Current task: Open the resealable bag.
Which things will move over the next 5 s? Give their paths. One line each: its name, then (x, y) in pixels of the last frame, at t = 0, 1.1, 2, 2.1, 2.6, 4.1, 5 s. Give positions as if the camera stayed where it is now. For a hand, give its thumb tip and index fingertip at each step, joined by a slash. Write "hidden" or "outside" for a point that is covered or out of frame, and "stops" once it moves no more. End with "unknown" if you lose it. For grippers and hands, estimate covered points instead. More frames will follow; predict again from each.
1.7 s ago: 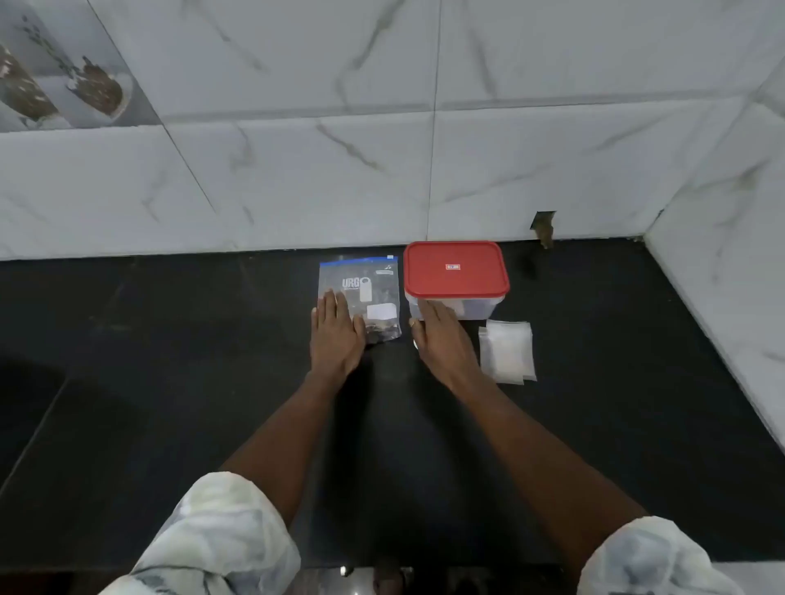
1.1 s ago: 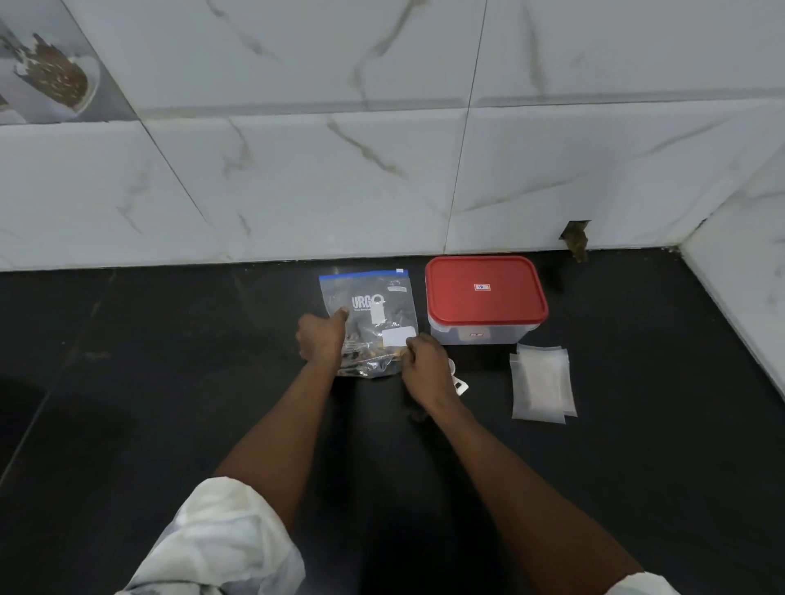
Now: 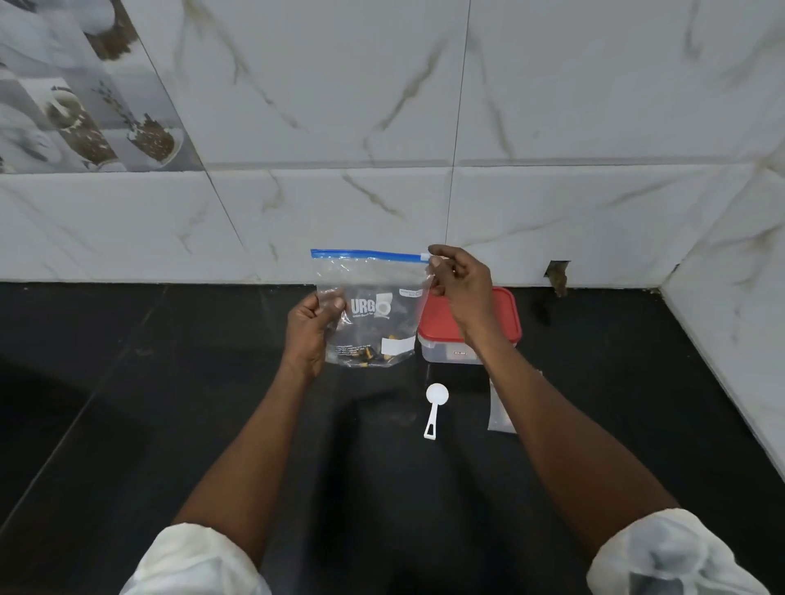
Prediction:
clear resealable bag with blue zipper: (370, 308) (387, 330) (393, 327) (395, 343) (398, 351) (393, 356) (391, 355)
left hand: (344, 306)/(345, 298) (411, 289)/(408, 288) (355, 276)/(353, 304) (368, 293)/(370, 308) (385, 316)/(387, 315) (380, 340)/(389, 335) (377, 333)/(366, 325)
right hand: (435, 264)/(429, 257) (421, 283)/(419, 287) (422, 290)/(420, 295) (408, 309)/(407, 315) (394, 319)/(396, 317) (409, 336)/(407, 347) (413, 347)/(407, 349)

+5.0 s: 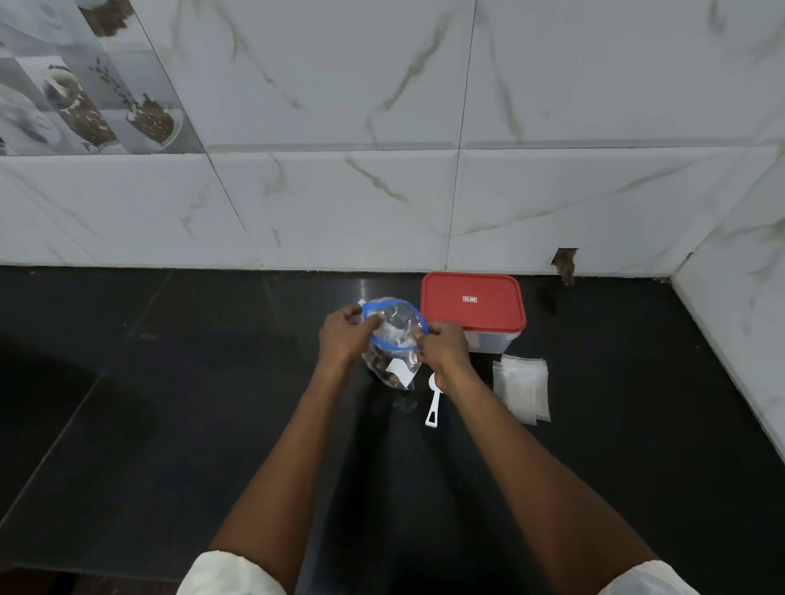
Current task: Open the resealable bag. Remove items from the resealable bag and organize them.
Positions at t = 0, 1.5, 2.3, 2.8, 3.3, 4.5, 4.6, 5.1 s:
clear resealable bag with blue zipper: (392, 342) (395, 360) (400, 363) (407, 366) (404, 361) (420, 351) stops
left hand: (379, 319)/(368, 312) (376, 349)/(390, 346) (377, 342)/(386, 322) (393, 357)/(391, 339) (370, 345)/(371, 350) (403, 345)/(420, 347) (405, 342)/(425, 345) (399, 345)/(424, 344)
right hand: (415, 334)/(408, 336) (421, 349)/(413, 340) (420, 349)/(406, 342) (416, 337)/(417, 338) (455, 341)/(442, 334) (451, 349)/(439, 345) (452, 351)/(437, 350) (457, 331)/(433, 334)

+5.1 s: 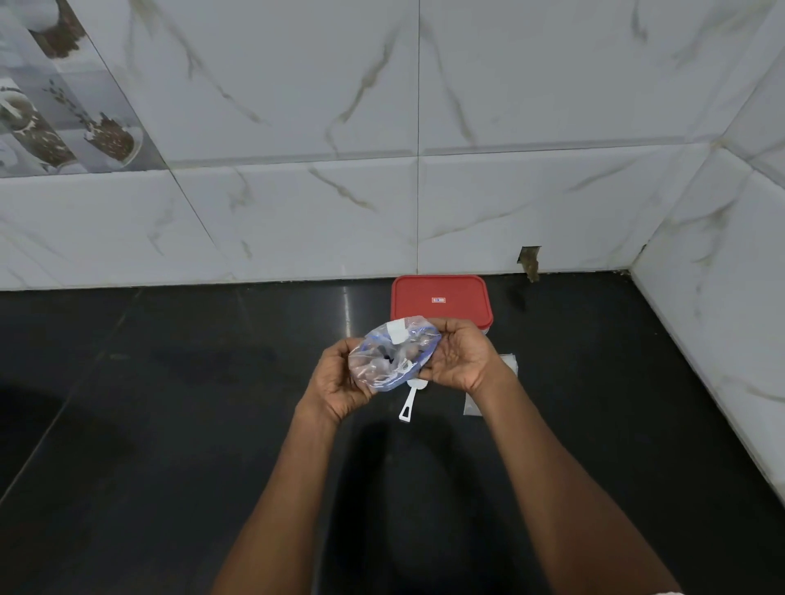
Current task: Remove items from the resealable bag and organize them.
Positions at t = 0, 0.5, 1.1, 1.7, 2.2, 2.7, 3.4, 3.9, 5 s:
clear resealable bag with blue zipper: (394, 353) (395, 353) (405, 365) (402, 361) (409, 367) (408, 371) (405, 369) (395, 368) (416, 384)
left hand: (368, 348)/(392, 345) (366, 353)/(380, 346) (389, 353)/(384, 352) (382, 354)/(376, 331) (385, 362)/(376, 377) (382, 351)/(388, 359) (374, 382)/(387, 372) (362, 369)/(377, 360) (387, 370)/(396, 374)
right hand: (422, 330)/(401, 335) (422, 331)/(404, 339) (426, 325)/(402, 339) (423, 352)/(420, 339) (431, 355)/(442, 355) (431, 365)/(427, 356) (437, 373)/(428, 361) (426, 372)/(413, 363) (433, 367)/(426, 364)

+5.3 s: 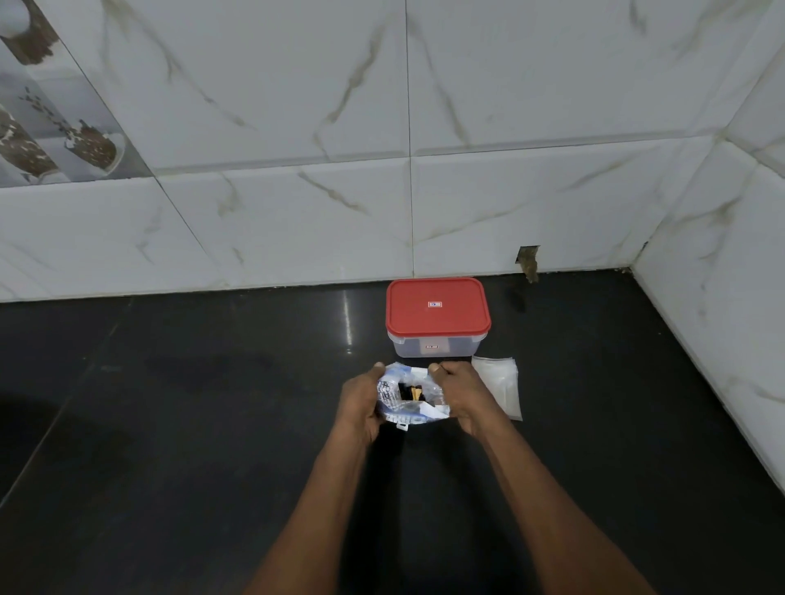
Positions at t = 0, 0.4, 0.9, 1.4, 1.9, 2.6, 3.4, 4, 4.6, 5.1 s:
clear resealable bag with blue zipper: (412, 394) (414, 395) (408, 389) (394, 396) (389, 392) (360, 388) stops
left hand: (387, 368)/(398, 376) (401, 381)/(401, 376) (380, 383)/(386, 384) (357, 380)/(356, 374) (372, 404)/(382, 394) (340, 399)/(352, 371) (333, 403)/(344, 380) (344, 389)/(315, 370) (338, 393)/(344, 376) (336, 389)/(340, 372)
right hand: (433, 366)/(427, 378) (421, 369)/(418, 376) (438, 383)/(421, 379) (419, 389)/(414, 375) (404, 386)/(396, 373) (382, 388)/(359, 370) (390, 386)/(375, 385) (390, 386)/(375, 380) (373, 400)/(365, 374) (378, 378)/(368, 374)

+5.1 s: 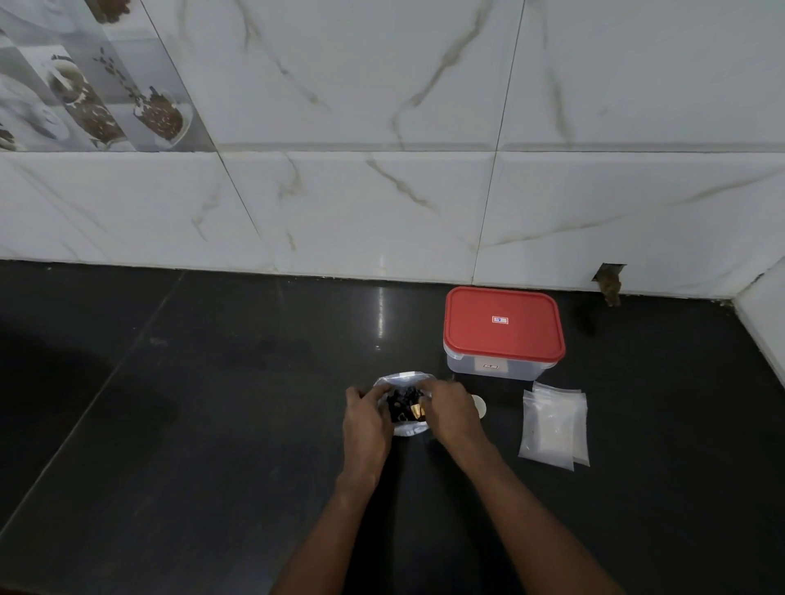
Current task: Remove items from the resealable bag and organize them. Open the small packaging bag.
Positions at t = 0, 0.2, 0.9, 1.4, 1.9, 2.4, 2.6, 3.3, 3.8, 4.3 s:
small clear packaging bag: (559, 424) (559, 424) (559, 424) (559, 424) (556, 420) (555, 422) (549, 422) (499, 427) (485, 439) (483, 460)
left hand: (382, 400)/(387, 381) (377, 406)/(388, 385) (382, 401)/(382, 378) (379, 395)/(381, 377) (421, 424)/(416, 413) (424, 421)/(426, 401) (433, 407)/(428, 393) (495, 414)/(495, 411) (483, 431)/(489, 421) (494, 441)/(491, 424)
right hand: (429, 394)/(417, 387) (431, 396)/(423, 392) (422, 418)/(415, 387) (412, 407)/(410, 385) (559, 427)/(555, 430) (562, 426)/(573, 415) (558, 423)/(560, 424) (507, 445)/(506, 442) (498, 420)/(494, 425) (512, 431)/(503, 439)

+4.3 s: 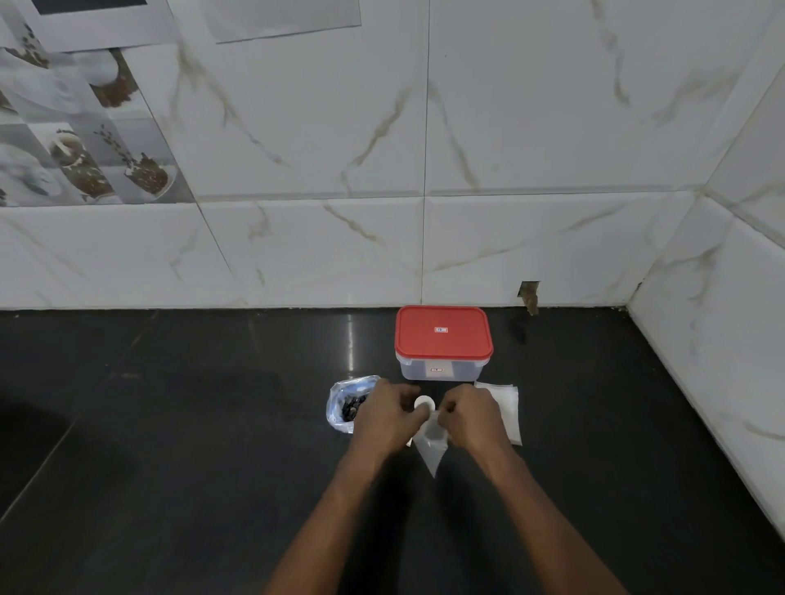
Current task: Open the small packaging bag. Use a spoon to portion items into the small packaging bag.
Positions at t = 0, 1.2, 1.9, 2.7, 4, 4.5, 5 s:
small clear packaging bag: (430, 443) (382, 429) (328, 430) (335, 444) (344, 431) (340, 432) (347, 438)
white plastic measuring spoon: (422, 411) hidden (418, 416) (371, 397) (352, 405) (370, 397) (364, 402)
left hand: (434, 418)/(431, 406) (405, 442)/(388, 406) (349, 429)/(332, 406) (347, 433)/(338, 419) (364, 416)/(341, 409) (360, 423)/(348, 417) (355, 432)/(350, 422)
right hand: (449, 412)/(443, 420) (377, 426)/(375, 423) (413, 416)/(430, 422) (381, 440)/(378, 422) (367, 419)/(364, 415) (382, 399)/(384, 406) (374, 412)/(370, 403)

